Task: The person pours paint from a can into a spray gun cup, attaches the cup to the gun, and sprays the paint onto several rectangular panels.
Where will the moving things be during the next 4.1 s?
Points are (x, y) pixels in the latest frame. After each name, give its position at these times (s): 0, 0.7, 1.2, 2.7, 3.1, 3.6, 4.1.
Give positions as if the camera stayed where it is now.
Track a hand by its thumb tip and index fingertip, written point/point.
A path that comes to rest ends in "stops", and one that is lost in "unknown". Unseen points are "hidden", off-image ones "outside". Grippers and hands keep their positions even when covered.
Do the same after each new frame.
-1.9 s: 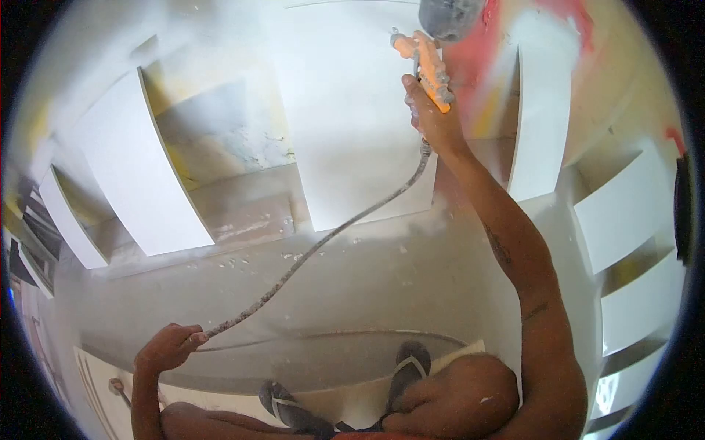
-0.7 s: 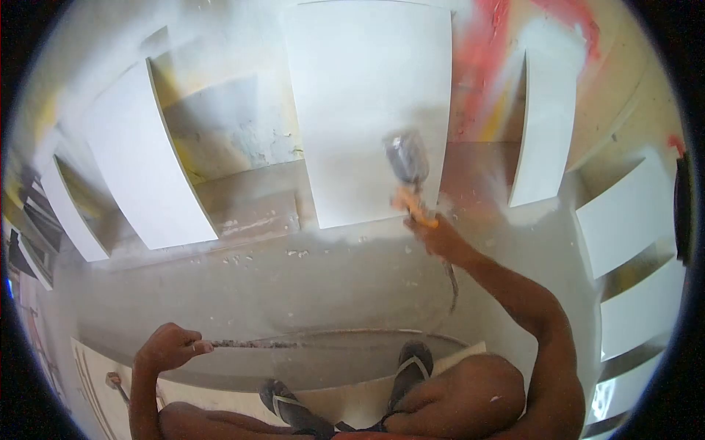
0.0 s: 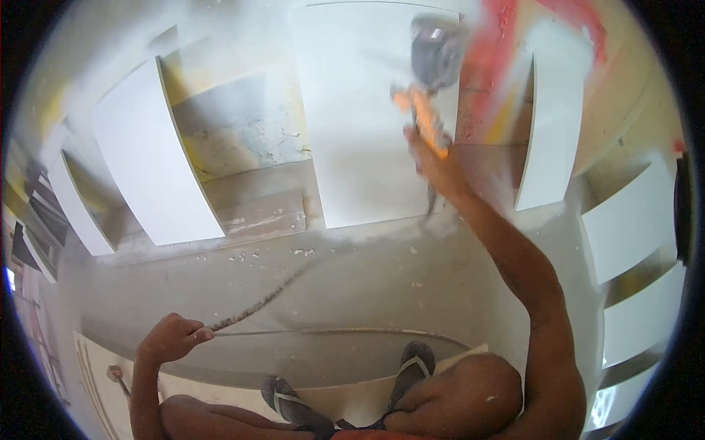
orange spray gun with metal cup: (422, 99) (407, 58) (391, 214) (368, 186) (337, 110) (359, 192) (387, 275)
paint-stained air hose: (319, 260) (312, 238) (345, 363) (326, 337) (306, 289) (325, 338) (308, 379)
right hand: (406, 134)/(413, 151) (385, 95)/(393, 113) (391, 236)/(403, 247) (364, 215)/(375, 227) (332, 145)/(344, 159) (355, 224)/(367, 236) (384, 304)/(382, 309)

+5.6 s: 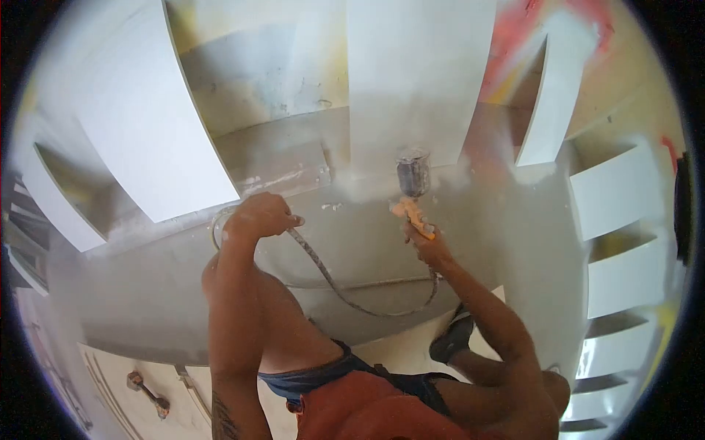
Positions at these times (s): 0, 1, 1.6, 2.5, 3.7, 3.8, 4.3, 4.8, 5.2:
orange spray gun with metal cup: (412, 203) (468, 36) (444, 157) (464, 145) (525, 90) (504, 129) (541, 86) (494, 178) (547, 72)
paint-stained air hose: (369, 311) (387, 227) (396, 302) (458, 293) (481, 204) (485, 252) (500, 195) (507, 288) (510, 180)
left hand: (300, 224)/(280, 230) (299, 217)/(279, 229) (319, 211)/(295, 219) (386, 283)/(361, 281) (422, 298)/(407, 295) (418, 301)/(404, 298) (435, 297)/(422, 292) (441, 295)/(429, 289) (446, 291)/(431, 284)
right hand: (408, 224)/(409, 233) (439, 68)/(443, 84) (437, 185)/(443, 188) (461, 172)/(465, 179) (510, 116)/(503, 123) (500, 154)/(498, 160) (525, 105)/(521, 113) (496, 195)/(495, 200) (534, 85)/(527, 85)

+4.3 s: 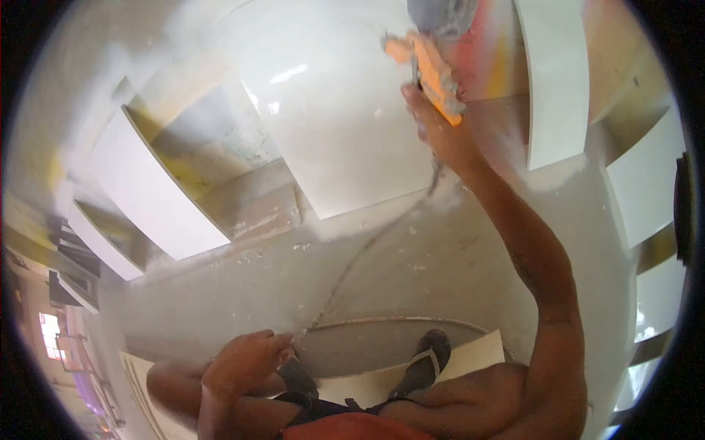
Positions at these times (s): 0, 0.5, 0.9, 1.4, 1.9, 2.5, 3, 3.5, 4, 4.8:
orange spray gun with metal cup: (430, 55) (443, 205) (432, 26) (453, 194) (464, 67) (471, 38) (478, 181) (487, 25) (486, 168) (467, 138)
paint-stained air hose: (363, 249) (425, 360) (372, 227) (433, 351) (383, 249) (401, 246) (448, 349) (392, 215) (438, 338) (387, 295)
left hand: (289, 354)/(287, 346) (298, 354)/(296, 344) (300, 351)/(298, 340) (299, 358)/(297, 351) (294, 353)/(292, 342) (300, 361)/(297, 350) (299, 367)/(302, 359) (293, 351)/(293, 337) (297, 363)/(303, 351) (256, 336)/(260, 326)
right hand: (405, 98)/(413, 111) (444, 229)/(451, 233) (408, 60)/(414, 64) (453, 223)/(459, 222) (442, 106)/(443, 110) (449, 70)/(451, 77) (475, 209)/(478, 213) (461, 37)/(457, 42) (478, 204)/(480, 201) (457, 180)/(446, 164)

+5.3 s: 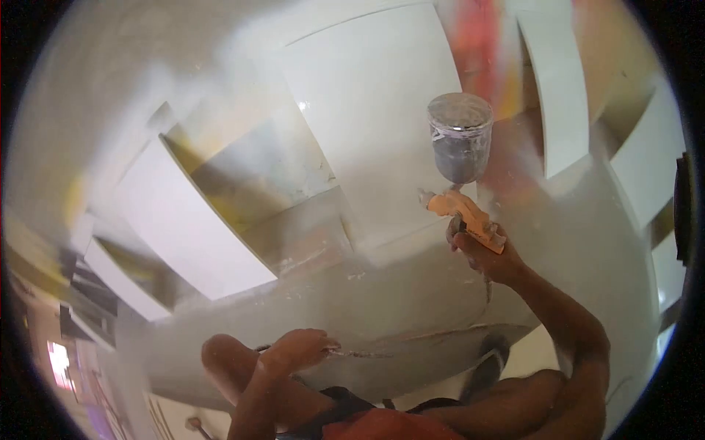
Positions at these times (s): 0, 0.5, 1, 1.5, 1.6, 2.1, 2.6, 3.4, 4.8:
orange spray gun with metal cup: (459, 198) (334, 306) (316, 297) (320, 294) (322, 294) (285, 227) (164, 143) (318, 292) (242, 271)
paint-stained air hose: (430, 346) (295, 394) (259, 365) (261, 359) (263, 358) (269, 335) (234, 311) (256, 375) (262, 356)
left hand: (324, 349)/(333, 348) (261, 322)/(265, 325) (252, 308)/(254, 309) (258, 301)/(260, 301) (259, 300)/(260, 299) (255, 299)/(255, 298) (258, 298)/(258, 296) (243, 294)/(247, 292) (228, 347)/(229, 345)
right hand: (454, 240)/(450, 238) (320, 333)/(333, 328) (303, 311)/(308, 315) (306, 303)/(313, 306) (309, 302)/(316, 305) (274, 245)/(289, 246) (172, 163)/(188, 157) (305, 307)/(316, 314) (247, 295)/(255, 288)

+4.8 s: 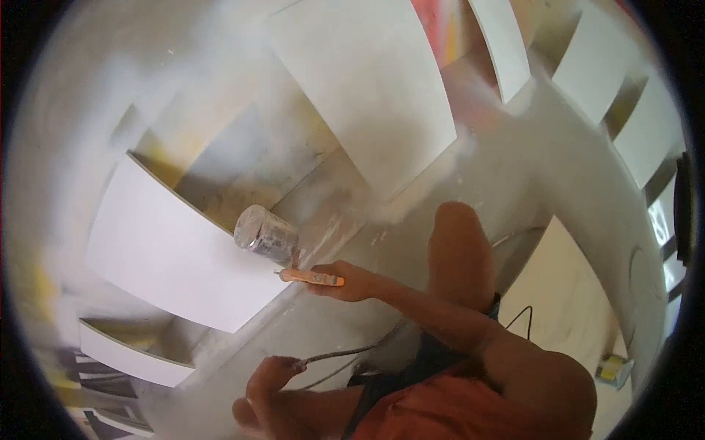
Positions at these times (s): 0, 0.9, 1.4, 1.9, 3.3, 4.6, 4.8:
orange spray gun with metal cup: (292, 267) (333, 283) (327, 304) (340, 273) (222, 161) (340, 274) (336, 276)
paint-stained air hose: (352, 351) (354, 364) (352, 365) (365, 360) (293, 329) (396, 379) (395, 380)
left hand: (304, 365)/(300, 364) (296, 384)/(289, 384) (299, 382)/(292, 383) (309, 389)/(302, 391) (298, 409)/(296, 410) (301, 405)/(298, 405) (294, 403)/(291, 404)
right hand: (312, 290)/(311, 282) (348, 305)/(348, 303) (347, 321)/(343, 314) (359, 293)/(360, 289) (233, 197)/(240, 195) (353, 295)/(363, 299) (348, 294)/(358, 302)

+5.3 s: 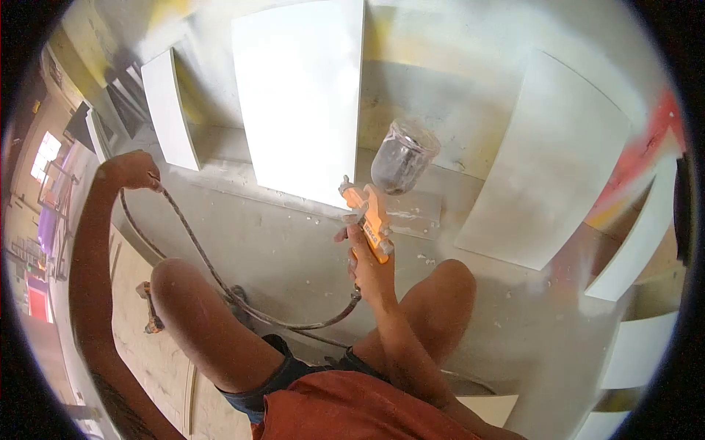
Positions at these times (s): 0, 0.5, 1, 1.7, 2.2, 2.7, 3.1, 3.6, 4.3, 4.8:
orange spray gun with metal cup: (373, 200) (359, 208) (351, 230) (351, 74) (343, 196) (340, 32) (329, 196) (339, 80) (322, 28) (335, 199)
paint-stained air hose: (248, 309) (246, 265) (250, 283) (265, 231) (240, 285) (259, 197) (228, 295) (260, 213) (247, 190) (234, 299)
left hand: (157, 193)/(152, 185) (193, 200)/(193, 197) (228, 212)/(233, 216) (233, 225)/(240, 224) (228, 216)/(234, 216) (223, 220)/(233, 218) (222, 221)/(229, 219) (222, 214)/(228, 213) (217, 214)/(222, 213) (217, 220)/(225, 217)
right hand: (352, 227)/(348, 223) (338, 224)/(336, 230) (326, 245)/(330, 249) (319, 106)/(327, 119) (321, 211)/(337, 220) (306, 67)/(319, 78) (310, 215)/(329, 218) (308, 112)/(322, 121) (292, 62)/(303, 74) (315, 220)/(331, 224)

